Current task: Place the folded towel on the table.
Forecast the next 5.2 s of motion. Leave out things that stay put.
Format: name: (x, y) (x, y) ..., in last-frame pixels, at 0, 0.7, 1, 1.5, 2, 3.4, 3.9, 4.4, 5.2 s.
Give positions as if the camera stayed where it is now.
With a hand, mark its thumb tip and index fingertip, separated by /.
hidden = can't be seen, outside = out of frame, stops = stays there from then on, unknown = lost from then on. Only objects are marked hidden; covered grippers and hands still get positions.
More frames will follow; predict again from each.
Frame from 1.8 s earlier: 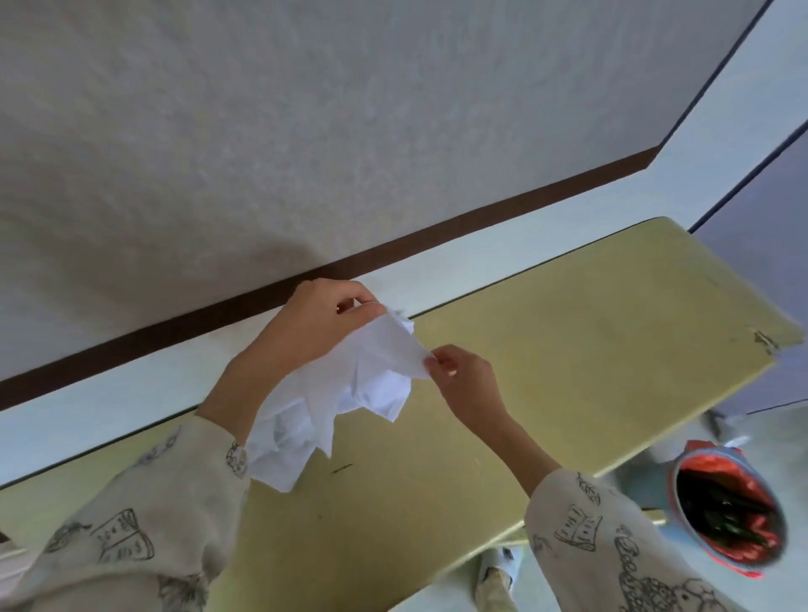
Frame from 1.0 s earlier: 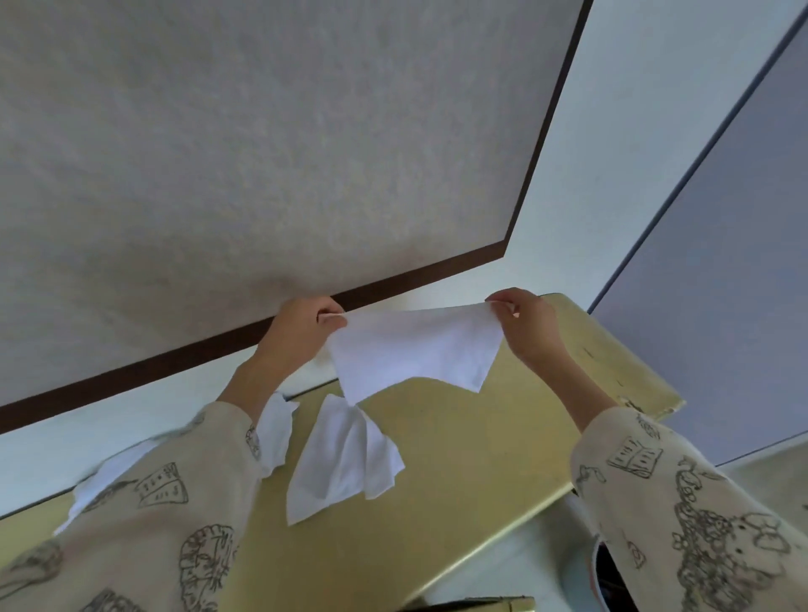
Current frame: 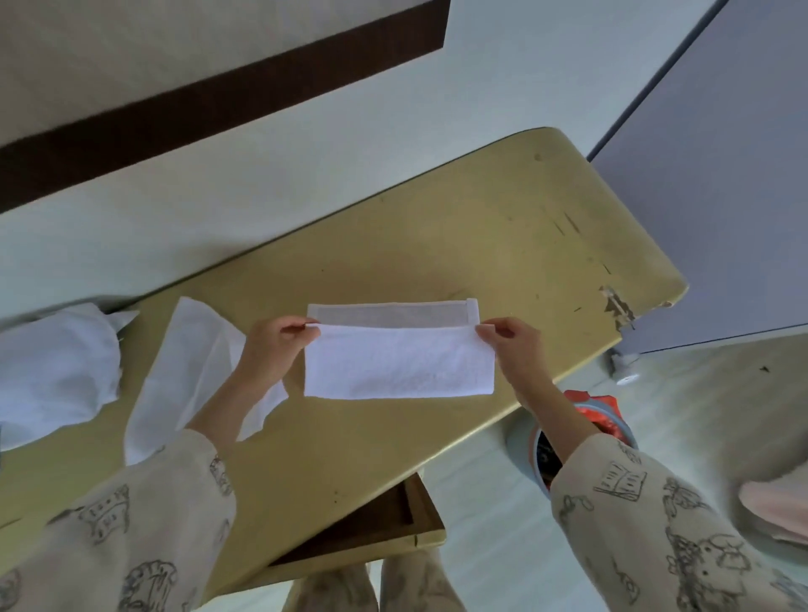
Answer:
small white towel: (399, 353) (395, 341) (394, 340) (393, 338) (393, 341) (394, 340) (390, 340) (390, 339) (438, 332)
left hand: (316, 328)/(319, 322) (311, 297)/(311, 300) (313, 297)/(316, 298) (311, 297)/(312, 299) (366, 296)/(368, 296) (380, 327)/(377, 298) (334, 327)/(299, 336) (310, 316)/(305, 325) (427, 286)/(421, 291)
right hand: (480, 327)/(477, 326) (472, 296)/(468, 292) (472, 296)/(465, 290) (471, 292)/(466, 291) (422, 301)/(420, 297) (411, 337)/(427, 303) (411, 336)/(427, 300) (410, 336)/(427, 298) (477, 311)/(463, 308)

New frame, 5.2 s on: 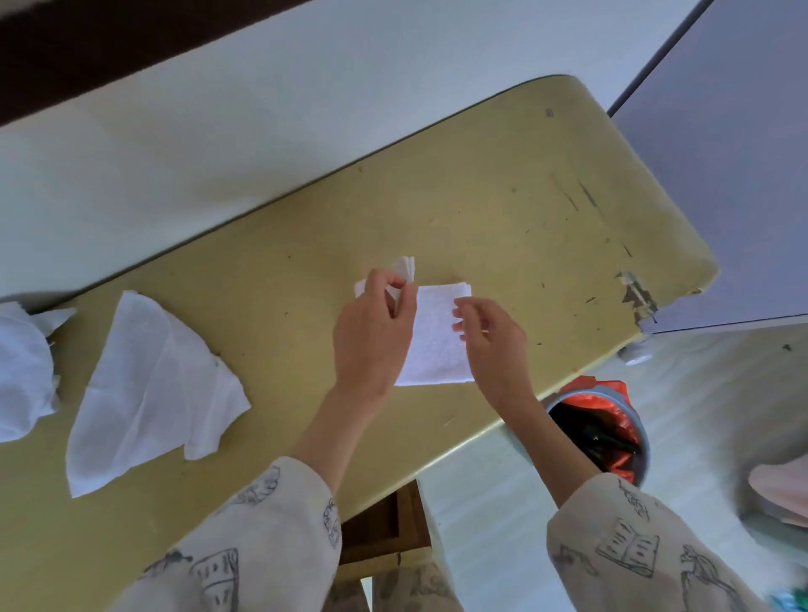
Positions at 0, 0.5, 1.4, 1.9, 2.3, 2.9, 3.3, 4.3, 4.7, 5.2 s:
small white towel: (423, 334) (432, 335) (429, 334) (432, 332) (432, 333) (434, 334) (429, 336) (369, 457) outside hidden
left hand: (408, 280)/(402, 286) (408, 316)/(420, 304) (421, 366)/(426, 337) (406, 379)/(423, 335) (382, 379)/(415, 331) (416, 337)/(414, 301) (416, 338)/(403, 296) (315, 467)/(319, 421) outside unknown
right hand: (471, 308)/(454, 303) (462, 312)/(461, 315) (459, 319)/(475, 326) (474, 335)/(474, 337) (480, 339)/(478, 337) (456, 322)/(460, 295) (446, 329)/(463, 293) (363, 420)/(377, 412) outside unknown

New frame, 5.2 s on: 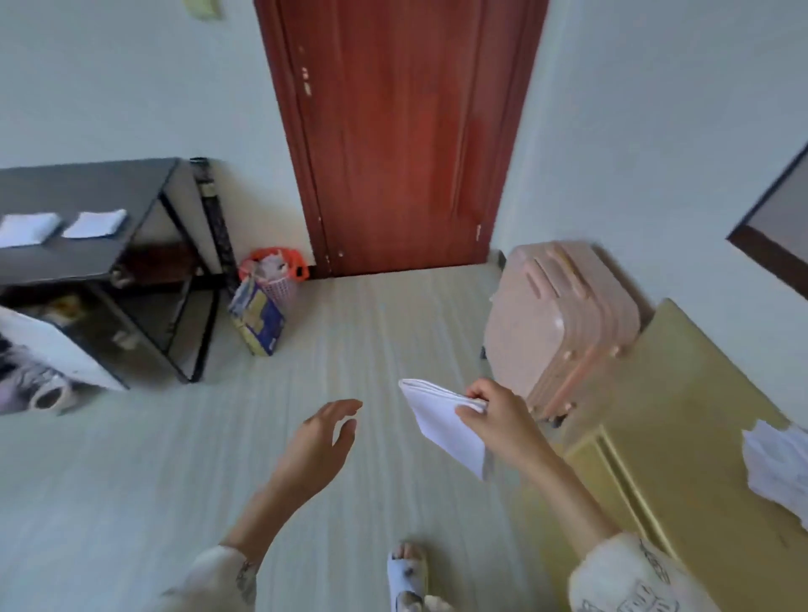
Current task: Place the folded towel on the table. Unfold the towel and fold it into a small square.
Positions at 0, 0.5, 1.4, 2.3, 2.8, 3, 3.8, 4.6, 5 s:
small white towel: (444, 423) (175, 244) outside (58, 198) (71, 204) (73, 206) (74, 206) (47, 192) hidden
left hand: (350, 420)/(361, 403) (122, 293)/(133, 285) outside (62, 201)/(69, 212) (75, 210)/(82, 219) (77, 211)/(83, 219) (77, 212)/(79, 217) (98, 230)/(109, 235) (189, 293)/(192, 295)
right hand: (461, 409)/(466, 403) (196, 240)/(198, 236) outside/(7, 166) (95, 206)/(100, 209) (107, 208)/(117, 213) (109, 210)/(119, 214) (114, 208)/(123, 214) (127, 233)/(130, 241) (195, 320)/(200, 326)

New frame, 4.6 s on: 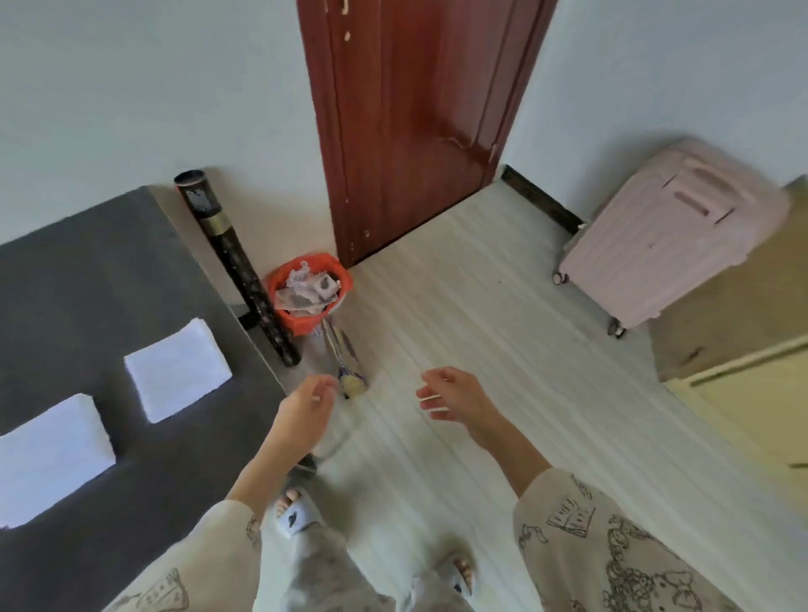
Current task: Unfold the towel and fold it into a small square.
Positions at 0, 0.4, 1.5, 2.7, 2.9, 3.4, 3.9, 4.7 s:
left hand: (329, 388)/(335, 384) (682, 425)/(694, 426) outside outside outside outside outside outside
right hand: (424, 373)/(420, 382) (796, 467)/(772, 466) outside outside outside outside outside outside

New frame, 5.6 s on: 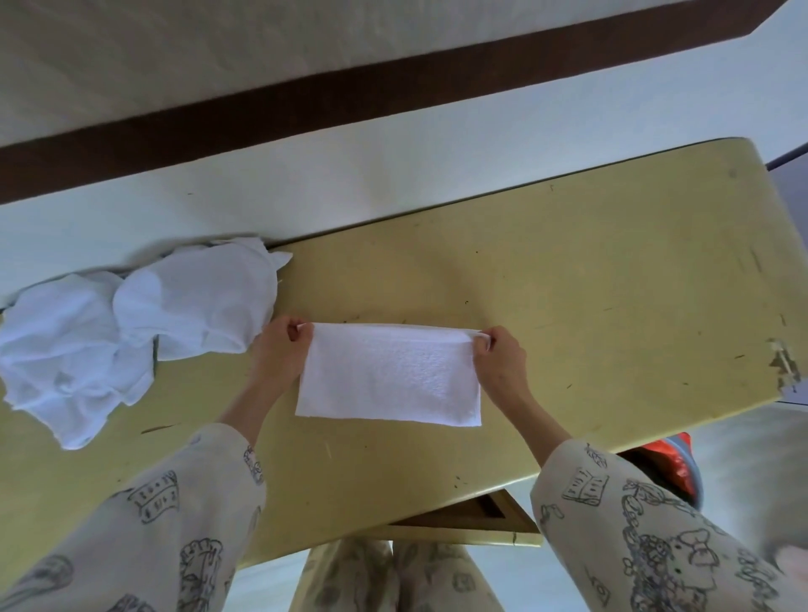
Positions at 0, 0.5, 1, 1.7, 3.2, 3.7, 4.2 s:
left hand: (306, 321)/(305, 329) (307, 323)/(305, 327) (309, 321)/(306, 325) (377, 328)/(376, 326) (369, 359)/(375, 330) (328, 352)/(324, 324) (320, 355)/(308, 360)
right hand: (487, 337)/(478, 341) (484, 332)/(478, 339) (485, 326)/(480, 329) (417, 335)/(414, 336) (408, 364)/(421, 328) (404, 367)/(423, 324) (384, 383)/(399, 341)

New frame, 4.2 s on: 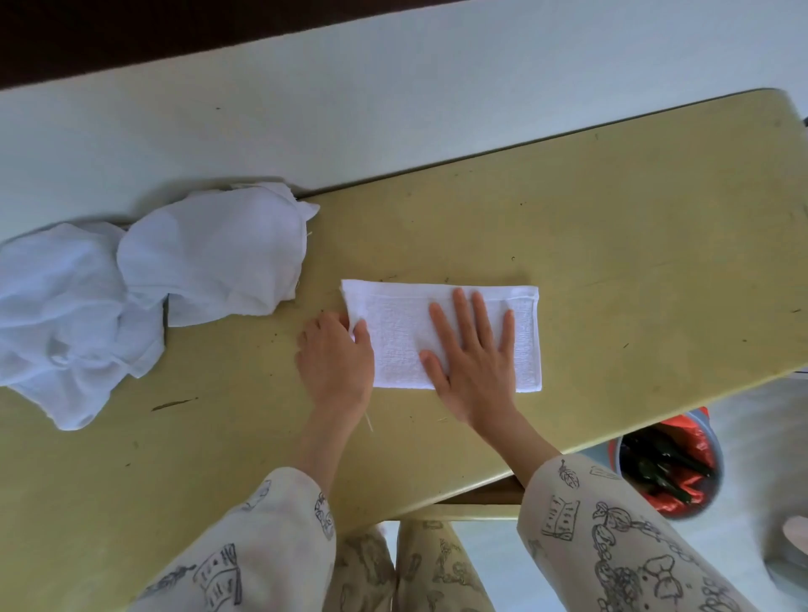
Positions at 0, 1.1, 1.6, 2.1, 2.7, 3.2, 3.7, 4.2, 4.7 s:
small white towel: (436, 336) (488, 331) (496, 333) (495, 335) (488, 336) (488, 336) (488, 349) (476, 395) (452, 417)
left hand: (356, 317)/(341, 324) (516, 296)/(506, 304) (513, 317)/(515, 307) (483, 336)/(486, 314) (476, 345)/(484, 311) (476, 343)/(488, 309) (475, 361)/(482, 326) (448, 413)/(468, 375) (381, 409)/(390, 377)
right hand: (426, 348)/(439, 303) (542, 328)/(525, 334) (535, 319)/(525, 337) (529, 322)/(531, 326) (542, 323)/(551, 307) (496, 333)/(511, 295) (529, 318)/(546, 295) (489, 360)/(505, 359) (447, 376)/(450, 374)

